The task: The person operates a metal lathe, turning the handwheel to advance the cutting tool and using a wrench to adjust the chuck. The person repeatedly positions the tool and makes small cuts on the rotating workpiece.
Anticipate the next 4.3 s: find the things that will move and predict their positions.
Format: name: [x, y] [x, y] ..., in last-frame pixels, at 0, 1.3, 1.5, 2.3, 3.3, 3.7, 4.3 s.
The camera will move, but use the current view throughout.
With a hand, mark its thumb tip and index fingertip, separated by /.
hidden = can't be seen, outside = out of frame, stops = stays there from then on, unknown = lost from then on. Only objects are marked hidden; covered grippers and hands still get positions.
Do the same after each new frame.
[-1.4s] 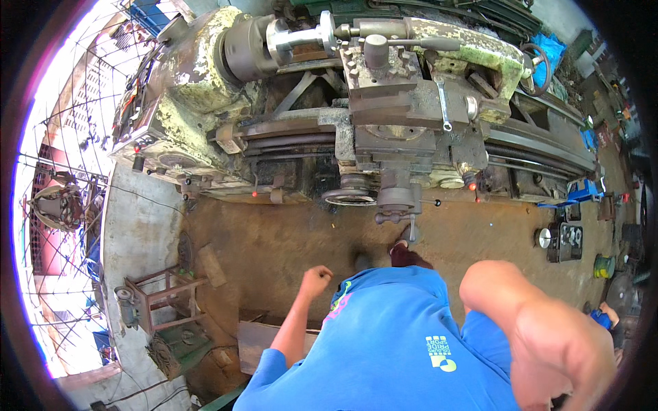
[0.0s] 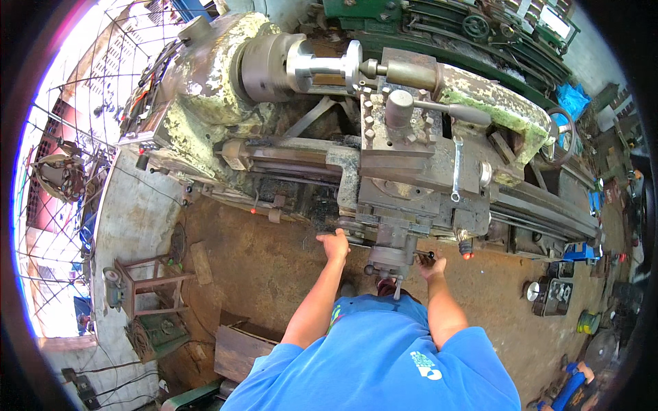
left hand: [339, 229]/[315, 240] [342, 228]/[316, 239] [342, 230]/[319, 238] [339, 228]/[325, 234] [388, 272]/[391, 267] [381, 267]/[375, 261] [342, 249]/[342, 253]
right hand: [437, 248]/[429, 250] [451, 254]/[442, 255] [452, 271]/[445, 273] [431, 280]/[428, 282] [414, 261]/[408, 262] [389, 266]/[398, 258] [384, 257]/[402, 248]

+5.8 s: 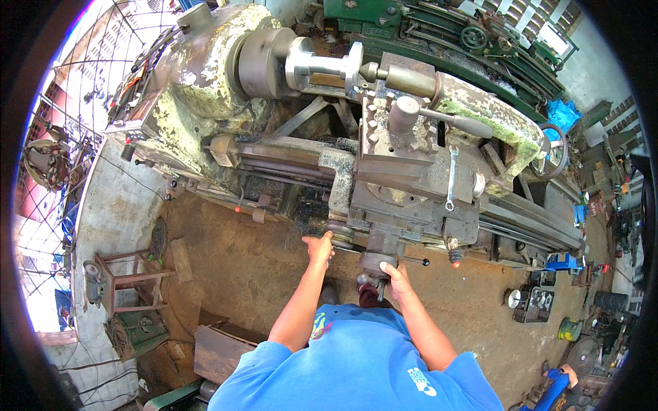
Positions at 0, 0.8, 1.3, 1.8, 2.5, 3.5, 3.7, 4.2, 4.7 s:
large spoked carriage handwheel: [333, 246] [333, 244] [332, 241] [307, 226] [316, 225] [328, 241] stops
left hand: [330, 234]/[302, 241] [321, 230]/[315, 236] [321, 233]/[313, 238] [311, 221]/[312, 236] [335, 231]/[304, 220] [323, 372]/[322, 372] [343, 360]/[339, 360] [353, 359]/[352, 357] [371, 394]/[371, 394]
right hand: [383, 265]/[386, 250] [428, 256]/[425, 258] [419, 261]/[416, 267] [406, 254]/[403, 257] [451, 251]/[446, 251] [406, 234]/[407, 225] [419, 239]/[421, 230] [422, 241]/[425, 232] [406, 278]/[406, 269]

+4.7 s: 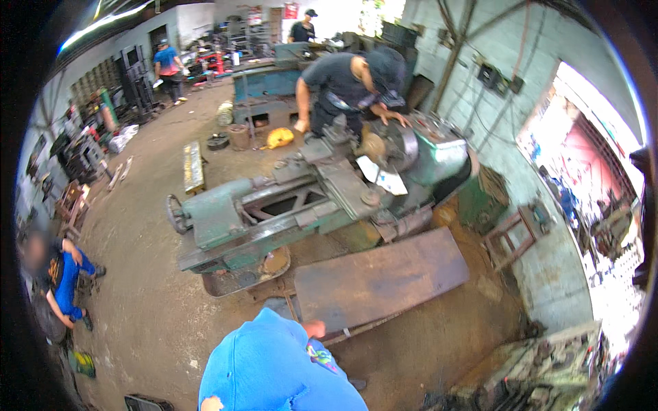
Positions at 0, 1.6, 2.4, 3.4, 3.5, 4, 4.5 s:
left hand: [322, 339]/[319, 336] [387, 357]/[383, 354] [422, 376]/[424, 372] [399, 356]/[398, 350] [397, 358]/[396, 351] [396, 361]/[396, 354] [392, 353]/[394, 348]

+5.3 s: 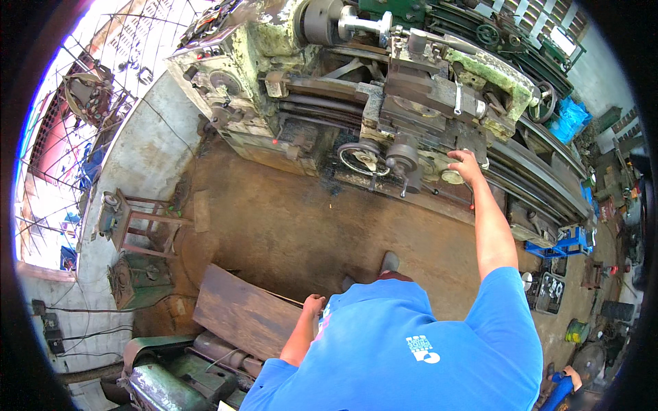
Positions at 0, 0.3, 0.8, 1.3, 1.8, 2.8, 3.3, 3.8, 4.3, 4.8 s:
left hand: [325, 298]/[322, 298] [331, 300]/[325, 299] [331, 299]/[326, 299] [333, 300]/[328, 299] [336, 291]/[331, 290] stops

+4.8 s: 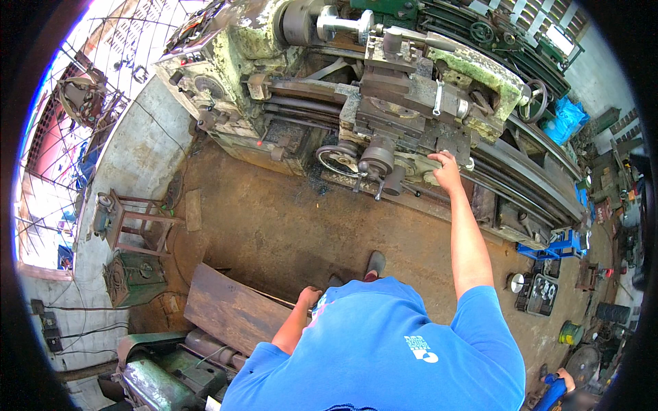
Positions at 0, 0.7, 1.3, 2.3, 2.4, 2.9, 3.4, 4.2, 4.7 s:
left hand: [321, 292]/[316, 291] [322, 293]/[316, 292] [320, 293]/[314, 292] [327, 293]/[322, 292] [327, 293]/[321, 292] [321, 291]/[317, 292] [319, 291]/[315, 289] [321, 289]/[316, 287] [326, 251]/[322, 250]

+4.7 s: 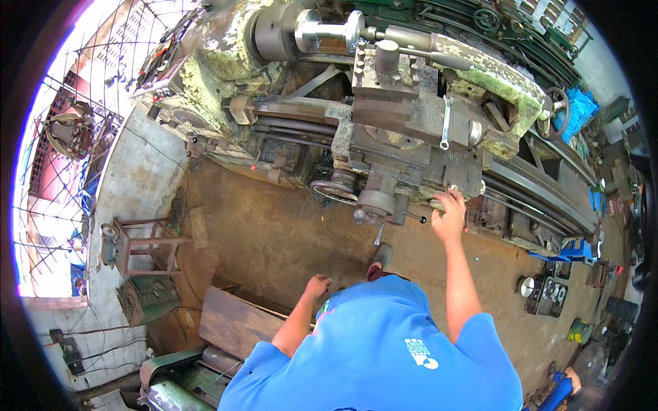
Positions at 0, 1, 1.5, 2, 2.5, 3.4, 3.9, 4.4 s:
left hand: [329, 279]/[326, 277] [349, 200]/[329, 196] [257, 315]/[254, 314] [291, 279]/[284, 276] [334, 180]/[319, 188] [333, 184]/[308, 194] [332, 182]/[321, 188] [331, 181]/[318, 187]
right hand: [439, 212]/[437, 198] [432, 218]/[430, 208] [423, 221]/[421, 222] [430, 222]/[424, 222] [435, 225]/[423, 225] [464, 183]/[463, 182] [453, 180]/[456, 180] [454, 180]/[456, 180]

